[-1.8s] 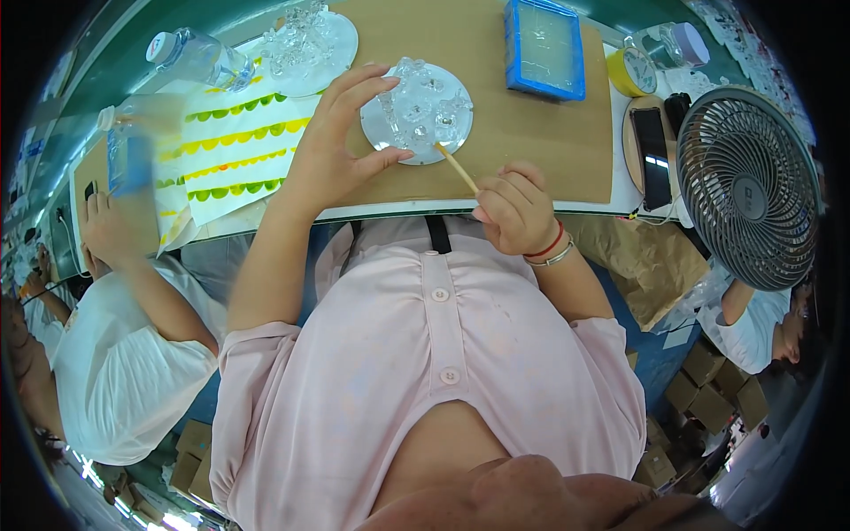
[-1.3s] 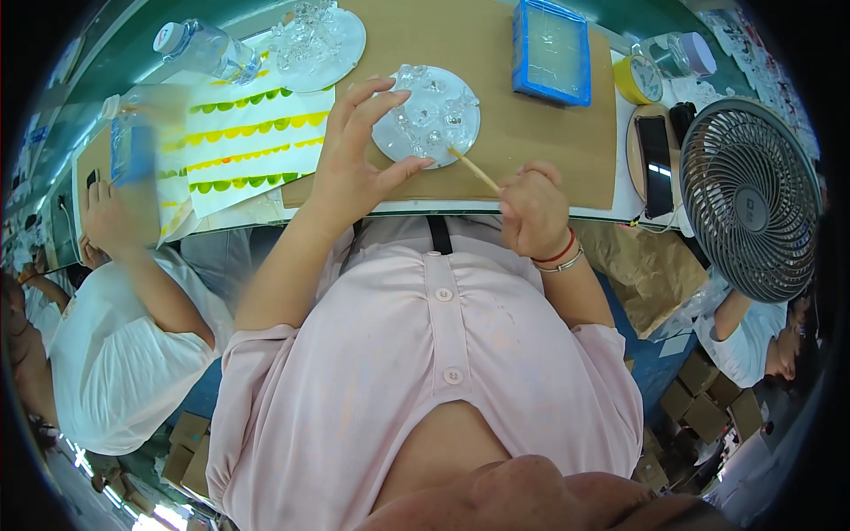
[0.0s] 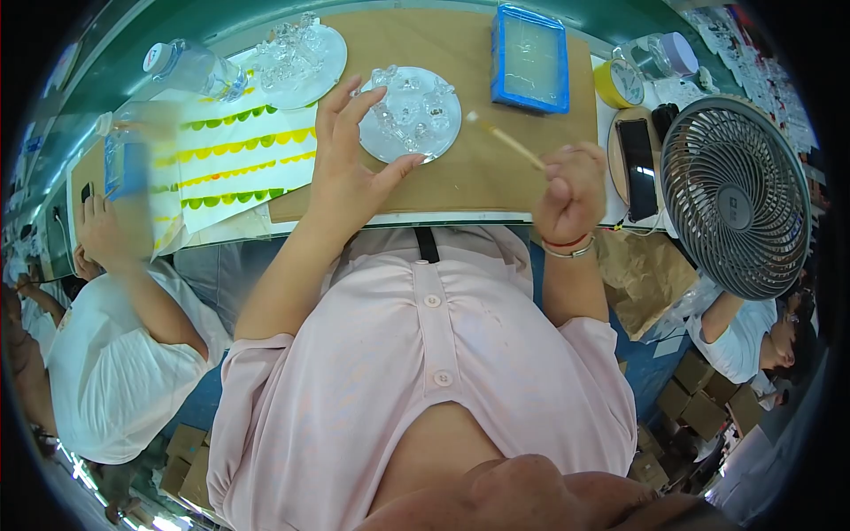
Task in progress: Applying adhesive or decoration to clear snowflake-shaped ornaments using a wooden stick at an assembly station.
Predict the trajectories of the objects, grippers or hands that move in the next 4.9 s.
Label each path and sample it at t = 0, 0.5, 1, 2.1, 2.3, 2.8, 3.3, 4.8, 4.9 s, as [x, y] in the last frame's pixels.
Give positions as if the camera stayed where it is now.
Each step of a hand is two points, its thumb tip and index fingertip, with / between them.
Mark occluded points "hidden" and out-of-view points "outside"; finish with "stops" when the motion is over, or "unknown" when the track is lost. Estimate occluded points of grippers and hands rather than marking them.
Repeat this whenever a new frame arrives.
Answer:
wooden glue brush: [518, 147] [482, 150] [475, 153] [471, 169] [465, 171] [481, 172] [467, 180] [500, 141] [502, 128]
clear ornament on round white base: [409, 115] [406, 116] [407, 118] [403, 128] [412, 131] [414, 133] [407, 139] [421, 127] [422, 126]
left hand: [416, 157]/[384, 88] [400, 153]/[370, 73] [371, 122]/[379, 84] [388, 146]/[381, 132] [403, 154]/[398, 137] [394, 144]/[395, 108] [395, 155]/[386, 131] [419, 147]/[406, 130] [419, 145]/[406, 129]
right hand: [550, 175]/[550, 168] [507, 155]/[510, 158] [499, 154]/[502, 160] [483, 176]/[491, 180] [483, 175]/[486, 177] [506, 176]/[506, 180] [495, 184]/[494, 188] [522, 136]/[524, 140] [523, 128]/[525, 132]

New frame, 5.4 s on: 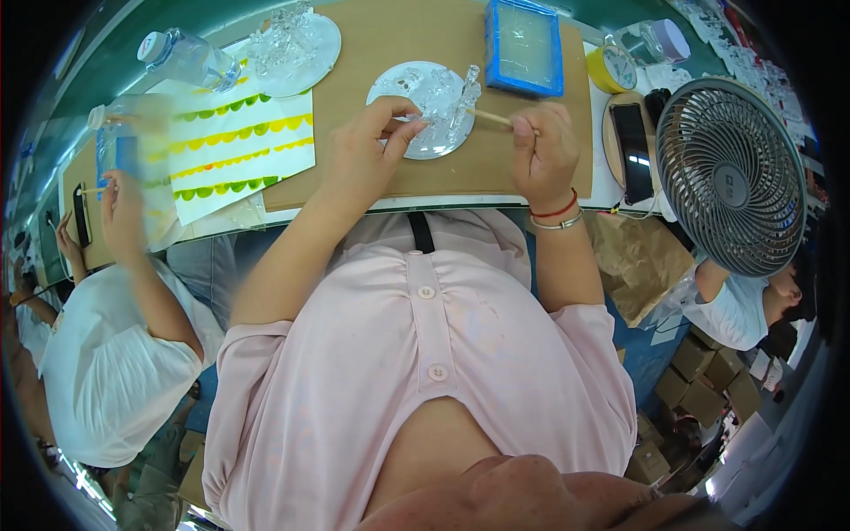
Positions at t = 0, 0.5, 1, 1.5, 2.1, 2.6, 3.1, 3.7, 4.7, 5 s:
wooden glue brush: [497, 118] [473, 154] [476, 149] [494, 148] [511, 133] [502, 155] [494, 150] [464, 167] [569, 177] [557, 175]
clear ornament on round white base: [421, 110] [423, 110] [423, 111] [424, 109] [433, 108] [434, 108] [431, 108] [431, 108] [417, 33] outside
left hand: [422, 127]/[412, 114] [422, 124]/[412, 114] [422, 125]/[410, 114] [421, 123]/[409, 112] [443, 122]/[430, 111] [429, 125]/[417, 110] [376, 134]/[377, 134] [366, 136]/[371, 131] outside outside
right hand: [517, 116]/[519, 122] [493, 159]/[495, 160] [494, 159]/[497, 157] [522, 161]/[520, 157] [529, 146]/[531, 145] [523, 160]/[526, 160] [510, 161]/[513, 164] [488, 175]/[490, 175] [637, 218]/[615, 196] [617, 223]/[600, 199]

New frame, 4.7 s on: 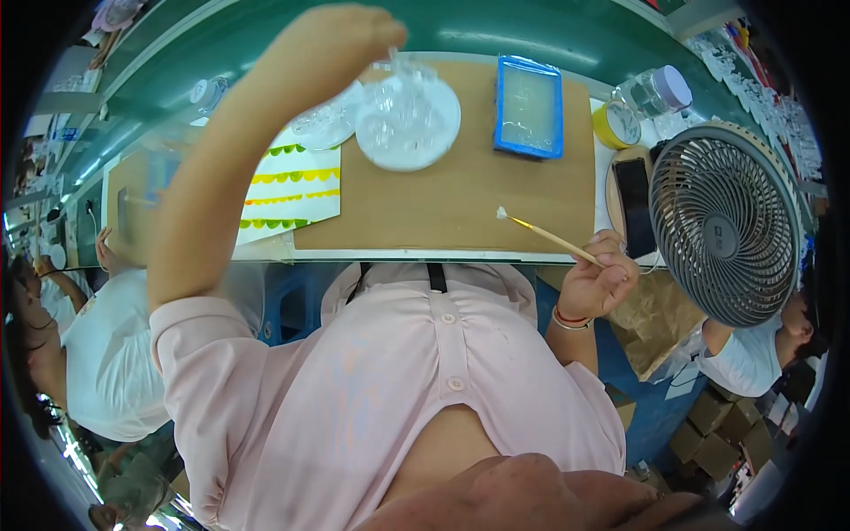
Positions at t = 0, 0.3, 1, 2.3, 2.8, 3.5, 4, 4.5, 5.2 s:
wooden glue brush: [555, 239] [543, 237] [556, 197] [541, 137] [541, 140] [491, 228] [459, 210] [452, 213] [418, 201]
clear ornament on round white base: [408, 119] outside [546, 42] stops
clear ornament on round white base: [325, 121] [325, 121] [324, 113] [403, 173] [424, 186] stops
left hand: [382, 61]/[390, 51] outside [289, 107]/[313, 95] [373, 155]/[369, 141] [388, 163]/[384, 152] [387, 178]/[384, 157] [391, 172]/[393, 159] unknown
right hand: [617, 277]/[599, 256] [599, 282]/[586, 259] [590, 259]/[584, 235] [563, 131]/[569, 135] [564, 137]/[565, 138] [532, 236]/[529, 230] [461, 235]/[468, 230] [470, 227]/[472, 222] [445, 204]/[445, 204]

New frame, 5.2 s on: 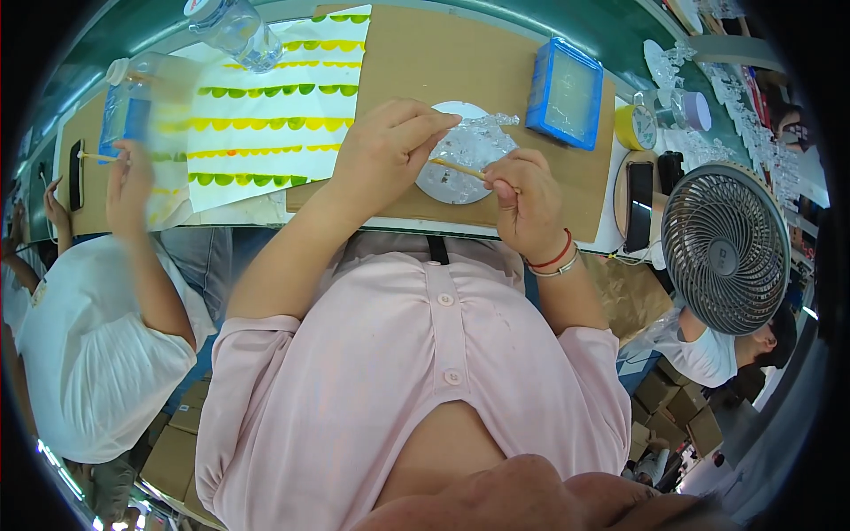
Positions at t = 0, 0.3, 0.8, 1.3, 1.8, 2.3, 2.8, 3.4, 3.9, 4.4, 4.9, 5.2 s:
wooden glue brush: [464, 170] [457, 177] [456, 169] [491, 145] [500, 165] [507, 181] [536, 162] [542, 174] [596, 147] [580, 170] [548, 160] [547, 170]
left hand: [443, 133]/[454, 120] [442, 133]/[457, 119] [443, 133]/[453, 120] [444, 128]/[449, 118] [436, 127]/[447, 117] [438, 129]/[448, 119] [434, 128]/[453, 119] [434, 123]/[444, 116] [429, 124]/[436, 116] stops
right hand: [496, 180]/[493, 179] [457, 210]/[464, 206] [448, 195]/[462, 186] [498, 145]/[509, 150] [512, 181]/[519, 183] [527, 195]/[531, 195] [562, 162]/[559, 161] [562, 193]/[559, 188] [620, 165]/[614, 159] [616, 192]/[609, 183] [571, 163]/[567, 161] [569, 173]/[566, 173]

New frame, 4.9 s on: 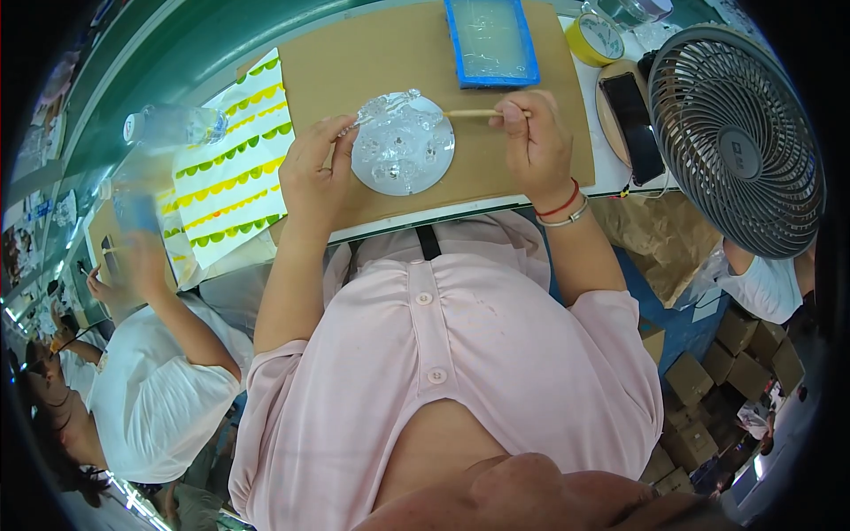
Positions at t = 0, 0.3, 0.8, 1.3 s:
wooden glue brush: [478, 114] [480, 124] [474, 157] [453, 180]
left hand: [351, 134]/[350, 120] [350, 132]/[349, 120] [345, 139]/[339, 127] [341, 147]/[331, 136]
right hand: [503, 106]/[503, 106] [506, 118]/[506, 119] [504, 151]/[503, 152] [478, 180]/[478, 182]

